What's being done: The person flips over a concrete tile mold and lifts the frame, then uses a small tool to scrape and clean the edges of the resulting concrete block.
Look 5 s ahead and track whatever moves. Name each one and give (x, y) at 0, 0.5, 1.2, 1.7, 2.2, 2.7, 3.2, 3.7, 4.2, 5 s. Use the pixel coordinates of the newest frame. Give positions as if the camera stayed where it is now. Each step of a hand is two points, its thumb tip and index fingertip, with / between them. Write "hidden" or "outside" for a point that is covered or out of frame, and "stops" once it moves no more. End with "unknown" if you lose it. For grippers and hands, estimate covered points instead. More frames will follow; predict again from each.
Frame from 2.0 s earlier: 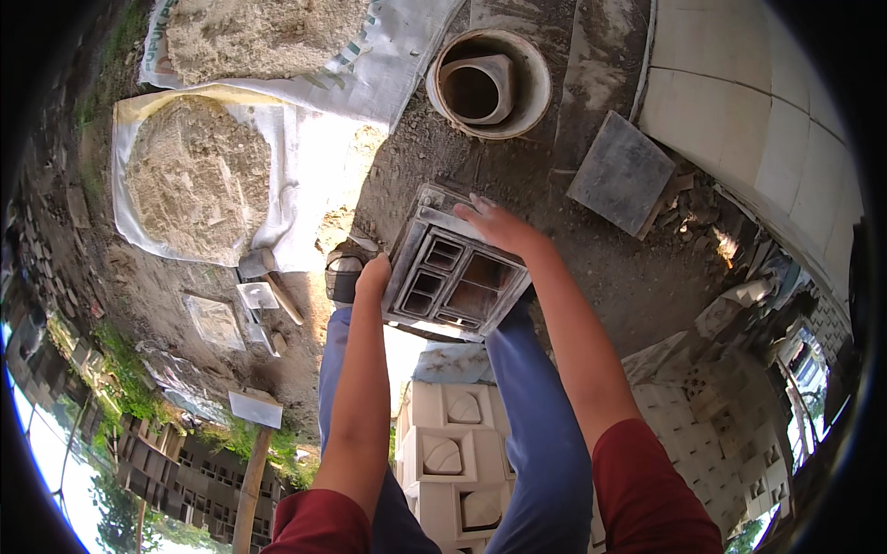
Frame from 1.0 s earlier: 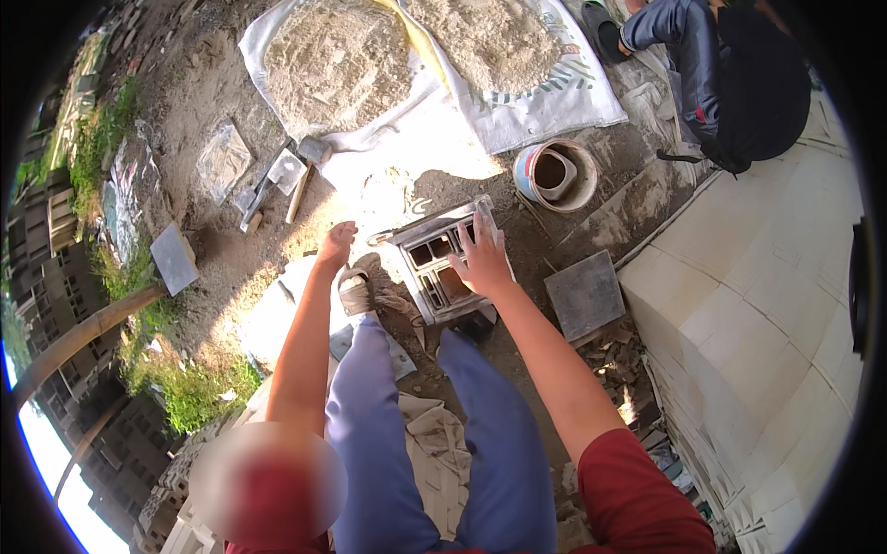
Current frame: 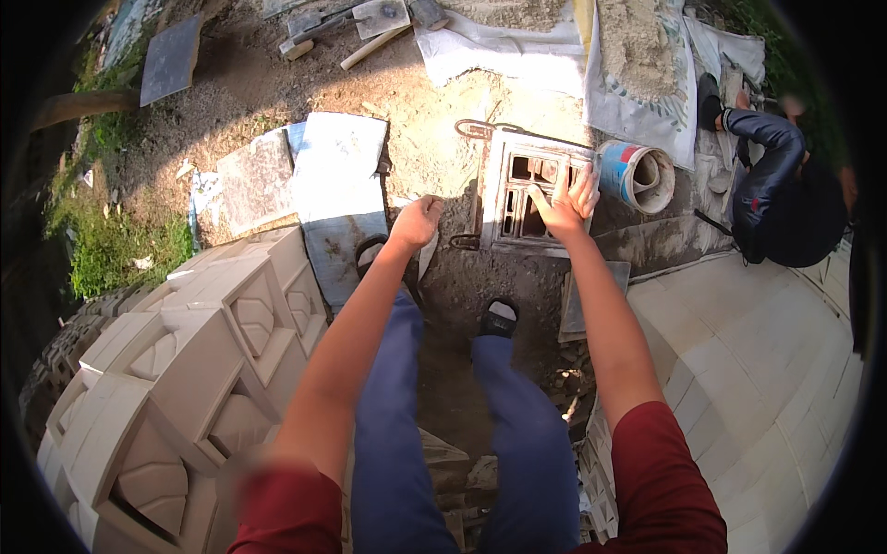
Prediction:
left hand: (438, 203)/(436, 201) (444, 223)/(452, 227) (448, 218)/(453, 223) (467, 239)/(463, 219) (470, 251)/(454, 242) (463, 239)/(447, 232) (460, 236)/(443, 229) (465, 240)/(451, 225) (460, 226)/(456, 223) (455, 228)/(447, 224)
right hand: (528, 190)/(564, 159) (521, 175)/(555, 144) (526, 173)/(562, 145) (527, 173)/(560, 147) (531, 175)/(563, 148) (527, 166)/(560, 143) (526, 164)/(562, 140) unknown

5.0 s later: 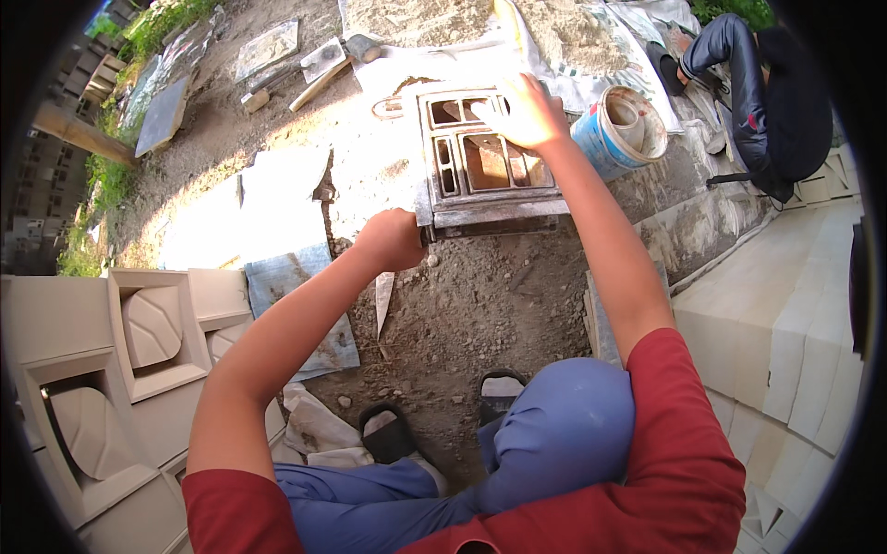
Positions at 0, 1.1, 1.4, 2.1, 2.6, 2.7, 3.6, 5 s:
loop-handled metal clamp rod: (391, 107) (391, 107) (391, 107) (415, 107) (418, 119) (413, 120) (396, 104) (399, 99)
left hand: (415, 245)/(406, 243) (348, 153)/(350, 135) (361, 138)/(374, 100) (420, 154)/(409, 141) (424, 158)/(420, 163) (421, 158)/(418, 162) (349, 107)/(375, 116) (371, 109)/(371, 123)
right hand: (480, 108)/(497, 74) (482, 121)/(497, 82) (480, 125)/(497, 86) (480, 130)/(498, 90) (475, 133)/(492, 92) (475, 135)/(492, 93) (474, 135)/(489, 94) (473, 125)/(490, 85)

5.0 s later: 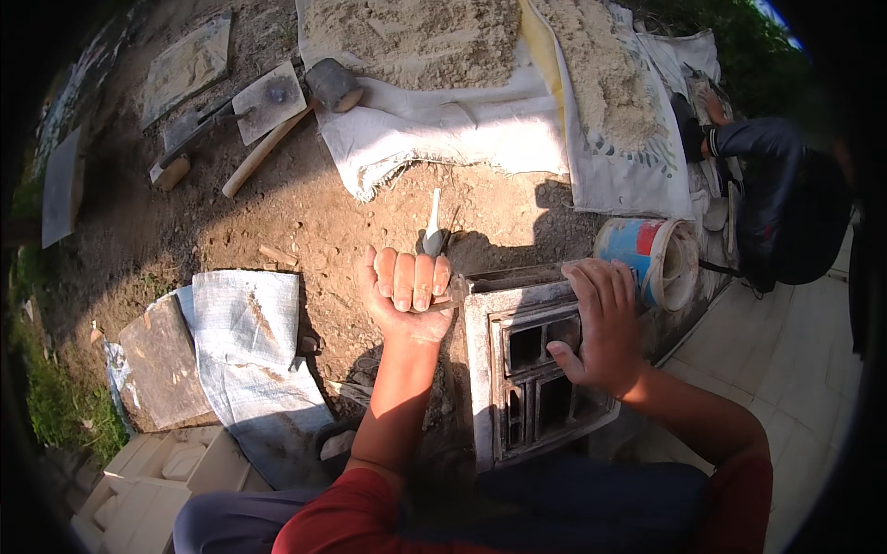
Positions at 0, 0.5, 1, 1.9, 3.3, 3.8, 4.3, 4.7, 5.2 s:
loop-handled metal clamp rod: (446, 287) (439, 285) (436, 288) (446, 283) (426, 278) (428, 271) (423, 272) (425, 270) (432, 289)
left hand: (372, 243)/(384, 292) (330, 254)/(389, 278) (339, 255)/(375, 294) (324, 251)/(378, 301) (427, 316)/(414, 316) (410, 287)/(407, 265) (422, 306)/(417, 289) (417, 285)/(411, 276) (427, 298)/(419, 273)

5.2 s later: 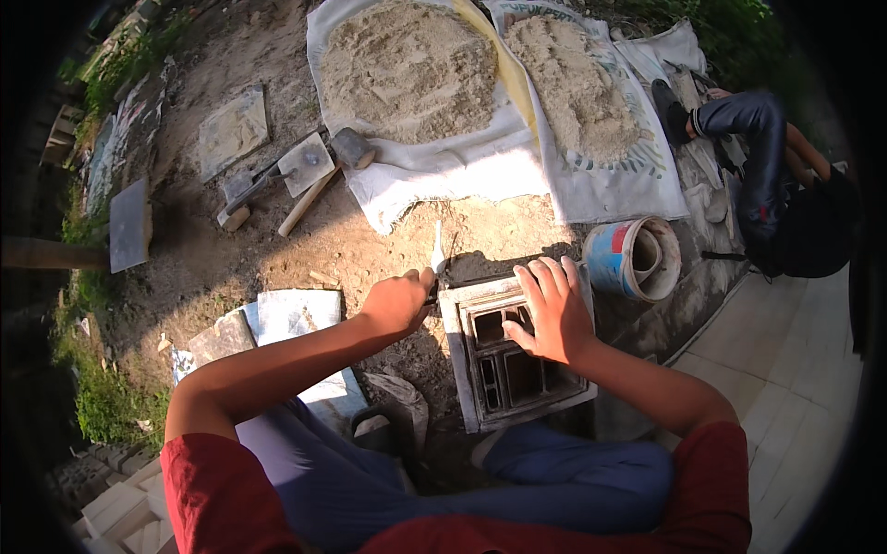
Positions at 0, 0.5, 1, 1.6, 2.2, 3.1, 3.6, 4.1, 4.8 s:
loop-handled metal clamp rod: (430, 296) (441, 282) (444, 280) (457, 264) (471, 242) (503, 195) (550, 171) (550, 180) (550, 180)
left hand: (428, 304)/(421, 286) (436, 306)/(427, 288) (432, 295)/(420, 296) (428, 270)/(413, 279) (428, 222)/(409, 236) (458, 156)/(438, 151) (473, 290)/(465, 285) (457, 288)/(450, 285) (464, 277)/(452, 271)
right hand: (512, 325)/(524, 270) (513, 332)/(526, 272) (507, 334)/(524, 274) (508, 334)/(525, 271) (504, 332)/(520, 272) (509, 225)/(514, 231) (533, 203)/(530, 213) (571, 220)/(566, 223) (575, 366)/(584, 363)

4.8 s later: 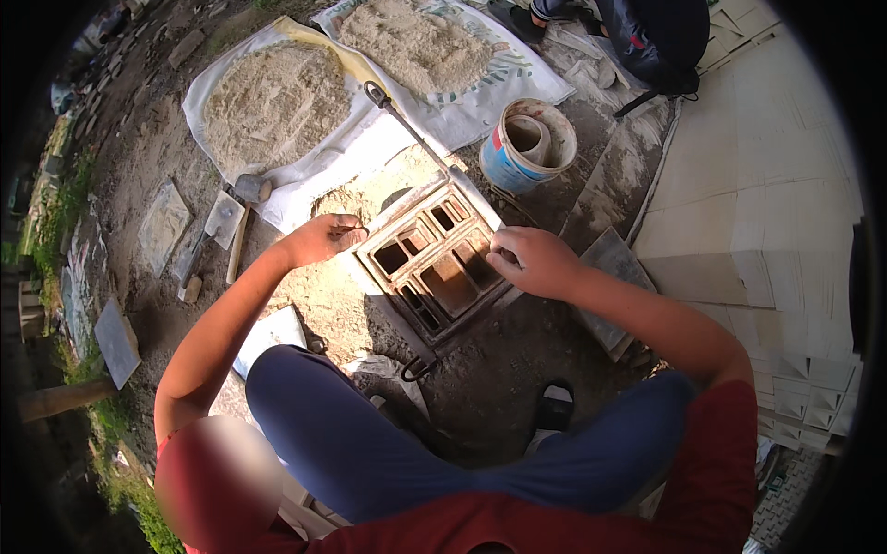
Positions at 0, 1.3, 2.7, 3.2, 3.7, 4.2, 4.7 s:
left hand: (366, 233)/(361, 236) (432, 355)/(412, 341) (442, 358)/(421, 338) (414, 350)/(408, 352) (417, 362)/(408, 350) (419, 362)/(411, 348) (396, 350)/(421, 360)
right hand: (496, 257)/(507, 252) (484, 342)/(486, 342) (474, 343)/(477, 344) (480, 335)/(482, 335) (477, 324)/(479, 326) (474, 320)/(478, 320) (475, 309)/(477, 313)

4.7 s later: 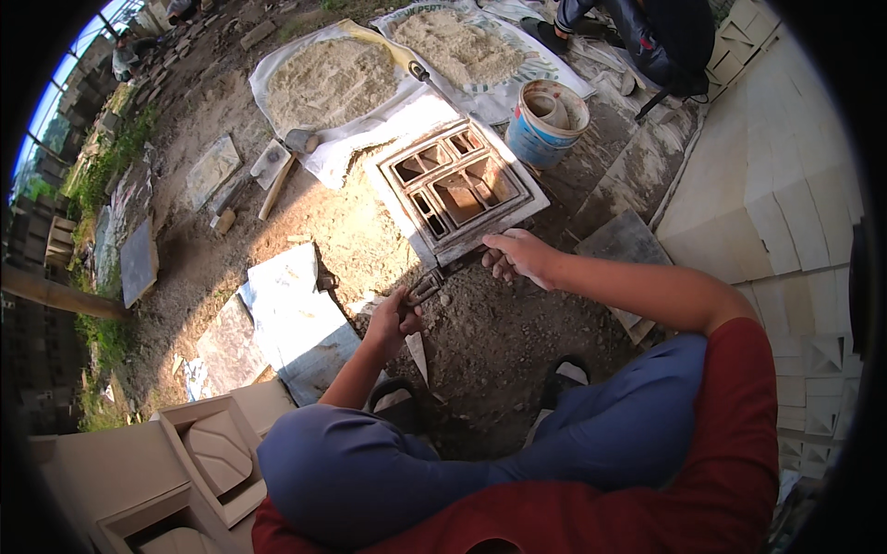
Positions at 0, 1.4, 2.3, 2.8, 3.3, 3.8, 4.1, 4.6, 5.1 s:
loop-handled metal clamp rod: (427, 287) (489, 287) stops
left hand: (410, 283)/(434, 303) (475, 320)/(481, 300) (433, 247)/(433, 257) (428, 248)/(429, 255) (427, 246)/(430, 253) (407, 237)/(411, 251) (405, 231)/(404, 244) (395, 243)/(403, 257) (417, 231)/(422, 241)
right hand: (493, 238)/(496, 250) (502, 231)/(497, 249) (511, 225)/(511, 240) (510, 226)/(511, 239) (509, 233)/(507, 253) (503, 171)/(511, 178) (459, 124)/(457, 122) (432, 167)/(425, 162) (446, 163)/(440, 165)

